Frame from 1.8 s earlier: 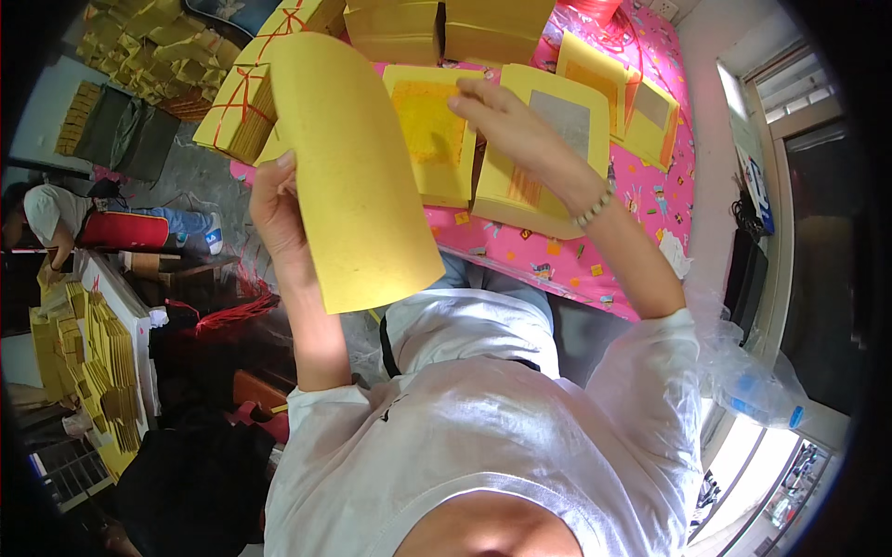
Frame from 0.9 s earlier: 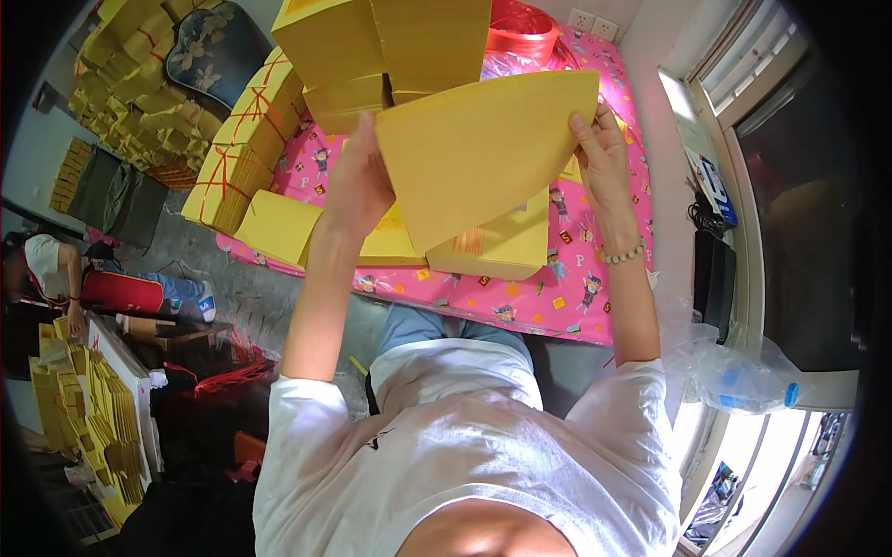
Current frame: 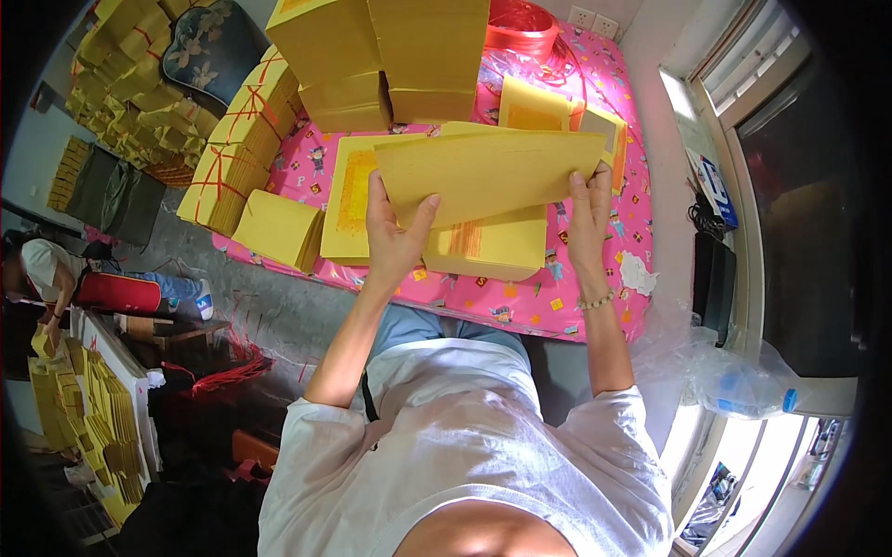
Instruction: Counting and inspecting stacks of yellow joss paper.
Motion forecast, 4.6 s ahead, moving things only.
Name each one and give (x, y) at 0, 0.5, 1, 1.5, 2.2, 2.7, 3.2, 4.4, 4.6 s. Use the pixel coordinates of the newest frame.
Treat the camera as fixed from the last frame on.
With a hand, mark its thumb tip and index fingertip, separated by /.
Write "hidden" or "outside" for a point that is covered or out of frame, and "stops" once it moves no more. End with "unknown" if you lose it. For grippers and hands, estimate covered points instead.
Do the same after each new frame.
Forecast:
sheaf of yellow joss paper: (488, 171) (488, 186) (514, 194) (504, 162) (507, 169) (509, 172) (507, 185) (462, 246) (443, 245)
left hand: (438, 197)/(412, 167) (445, 194)/(431, 144) (492, 205)/(489, 156) (487, 171)/(461, 137) (491, 138)/(498, 133) (491, 145)/(498, 135) (488, 177)/(484, 153) (431, 246)/(422, 225) (411, 246)/(403, 229)
right hand: (576, 170)/(576, 159) (576, 144)/(555, 128) (525, 159)/(504, 139) (504, 186)/(524, 144) (525, 152)/(516, 146) (521, 161)/(523, 147) (519, 192)/(530, 160) (510, 210)/(500, 213) (488, 224)/(482, 228)

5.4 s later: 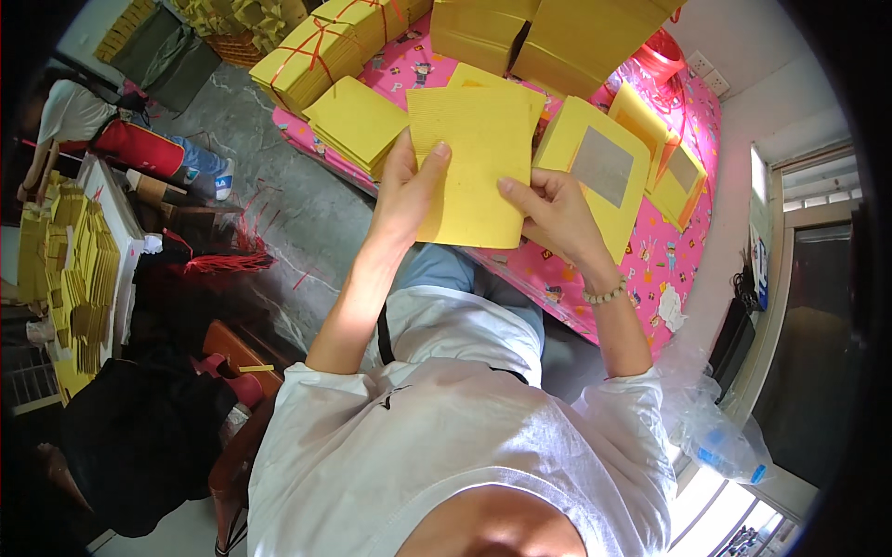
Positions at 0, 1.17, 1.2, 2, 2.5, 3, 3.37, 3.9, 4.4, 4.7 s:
sheaf of yellow joss paper: (471, 164) (355, 105) (355, 107) (362, 124) (364, 126) (363, 126) (362, 126) (370, 128) (375, 134) (376, 133)
left hand: (449, 147)/(451, 120) (337, 108)/(336, 106) (338, 110)/(336, 109) (347, 132)/(341, 126) (350, 135)/(339, 135) (352, 135)/(341, 136) (352, 138)/(314, 131) (372, 125)/(374, 92) (387, 121)/(382, 96) (385, 117)/(380, 94)
right hand: (505, 180)/(493, 186) (398, 96)/(411, 104) (398, 97)/(410, 104) (400, 116)/(413, 113) (403, 123)/(413, 113) (404, 122)/(411, 112) (405, 123)/(408, 111) (408, 120)/(410, 111) (404, 116)/(411, 104) (470, 159)/(477, 141)

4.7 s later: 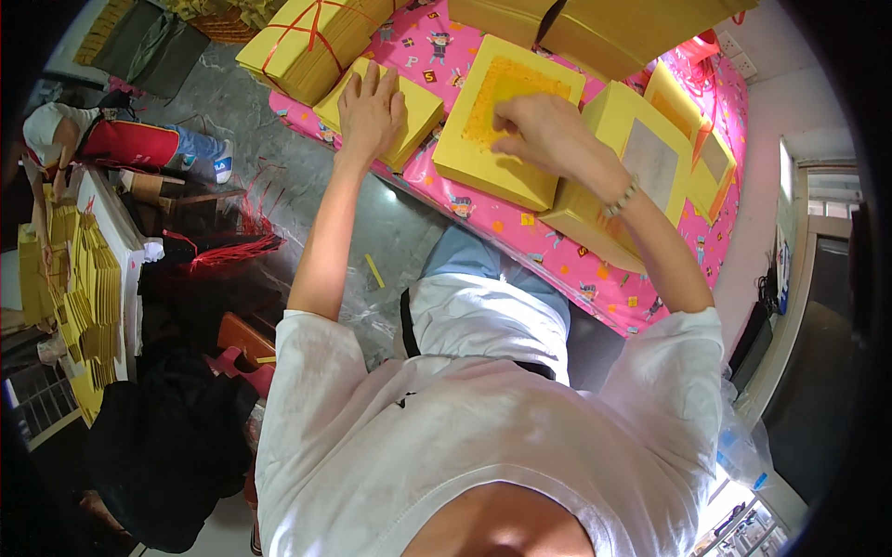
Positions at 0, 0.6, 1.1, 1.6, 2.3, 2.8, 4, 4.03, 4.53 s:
sheaf of gold-foil yellow joss paper: (506, 111) (521, 117) (519, 120) (523, 122) (560, 122) (743, 199) (717, 215) (714, 214) (683, 208)
left hand: (399, 95)/(391, 68) (470, 181)/(471, 145) (460, 168)/(461, 157) (464, 154)/(460, 150) (508, 130)/(524, 113) (623, 218)/(664, 205) (693, 187)/(687, 201) (691, 197)/(683, 204) (667, 209)/(666, 214)
right hand: (504, 147)/(511, 127) (518, 190)/(528, 164) (533, 184)/(540, 171) (531, 183)/(543, 169) (576, 119)/(593, 87) (751, 183)/(703, 135) (698, 210)/(671, 173) (693, 211)/(671, 175) (683, 211)/(656, 192)

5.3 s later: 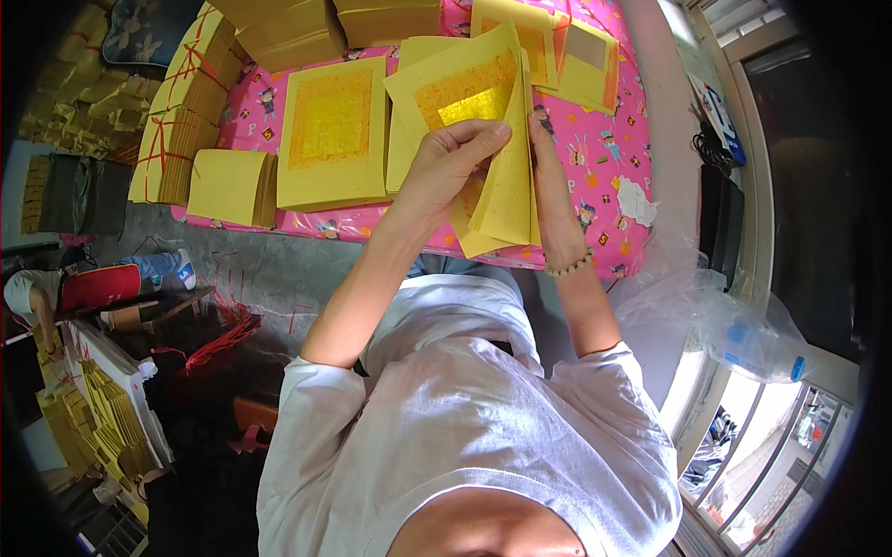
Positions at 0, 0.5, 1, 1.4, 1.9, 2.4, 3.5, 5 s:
sheaf of gold-foil yellow joss paper: (474, 118) (478, 119) (477, 120) (476, 120) (479, 120) (478, 119) (484, 132) (456, 41)
left hand: (502, 128)/(512, 132) (512, 127)/(519, 137) (517, 130)/(521, 140) (518, 130)/(522, 141) (521, 130)/(525, 142) (522, 130)/(524, 141) (506, 125)/(520, 138) (407, 64)/(404, 40)
right hand: (538, 114)/(496, 119) (539, 115)/(499, 116) (542, 118)/(499, 116) (544, 119)/(502, 117) (544, 119)/(501, 117) (542, 119)/(499, 118) (532, 94)/(495, 107) (551, 60)/(547, 35)

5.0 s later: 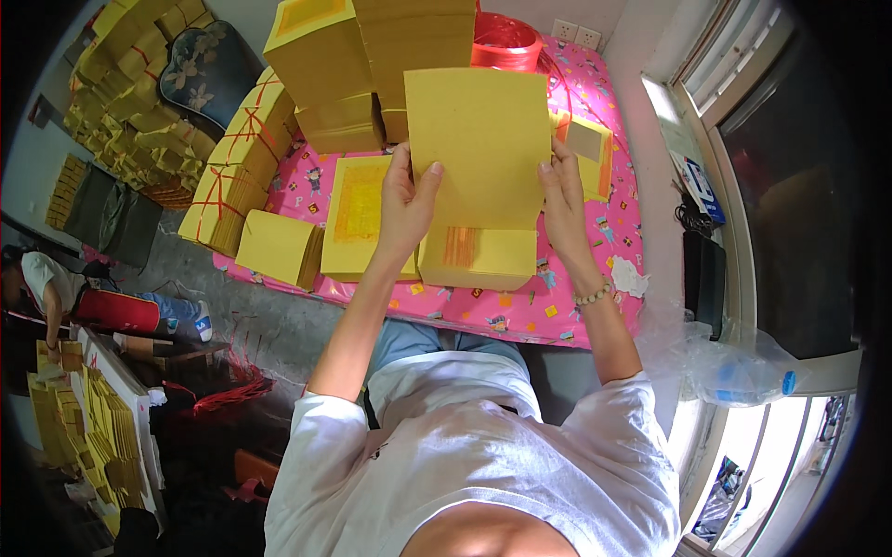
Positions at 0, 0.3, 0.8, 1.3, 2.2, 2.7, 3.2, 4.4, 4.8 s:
sheaf of gold-foil yellow joss paper: (477, 148) (487, 154) (490, 157) (492, 144) (504, 179) (505, 185) (490, 180) stops
left hand: (440, 164)/(438, 144) (445, 174)/(439, 146) (449, 181)/(443, 159) (446, 165)/(435, 139) (500, 216)/(495, 206) (467, 201)/(446, 163) (473, 187)/(466, 163) (472, 164)/(469, 150) (465, 187)/(458, 171)
right hand: (547, 161)/(545, 140) (547, 175)/(549, 153) (545, 180)/(543, 170) (553, 167)/(551, 160) (534, 192)/(507, 175) (504, 207)/(513, 179) (491, 204)/(500, 169) (494, 179)/(498, 158) (491, 204)/(498, 174)

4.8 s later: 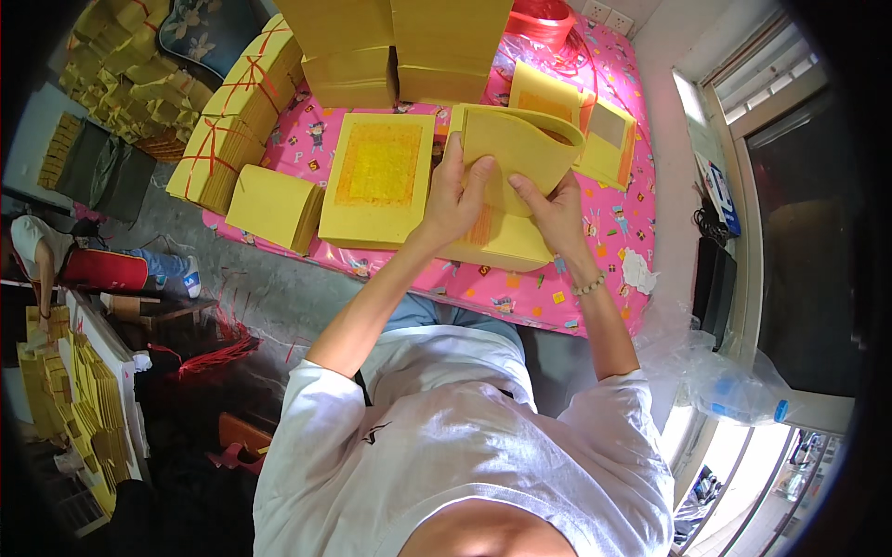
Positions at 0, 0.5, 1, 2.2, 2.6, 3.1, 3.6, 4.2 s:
sheaf of gold-foil yellow joss paper: (513, 156) (504, 166) (455, 207) (390, 209) (373, 204) (359, 222) (302, 222) (271, 202)
left hand: (488, 159)/(481, 141) (480, 158)/(479, 135) (430, 196)/(431, 172) (366, 193)/(369, 172) (344, 192)/(348, 171) (331, 213)/(329, 185) (279, 223)/(277, 208) (252, 209)/(254, 207)
right hand: (514, 181)/(524, 149) (521, 171)/(522, 149) (509, 162)/(502, 160) (427, 222)/(429, 237) (414, 247)/(419, 260) (391, 170)/(394, 183) (347, 236)/(362, 241) (294, 177)/(309, 173)

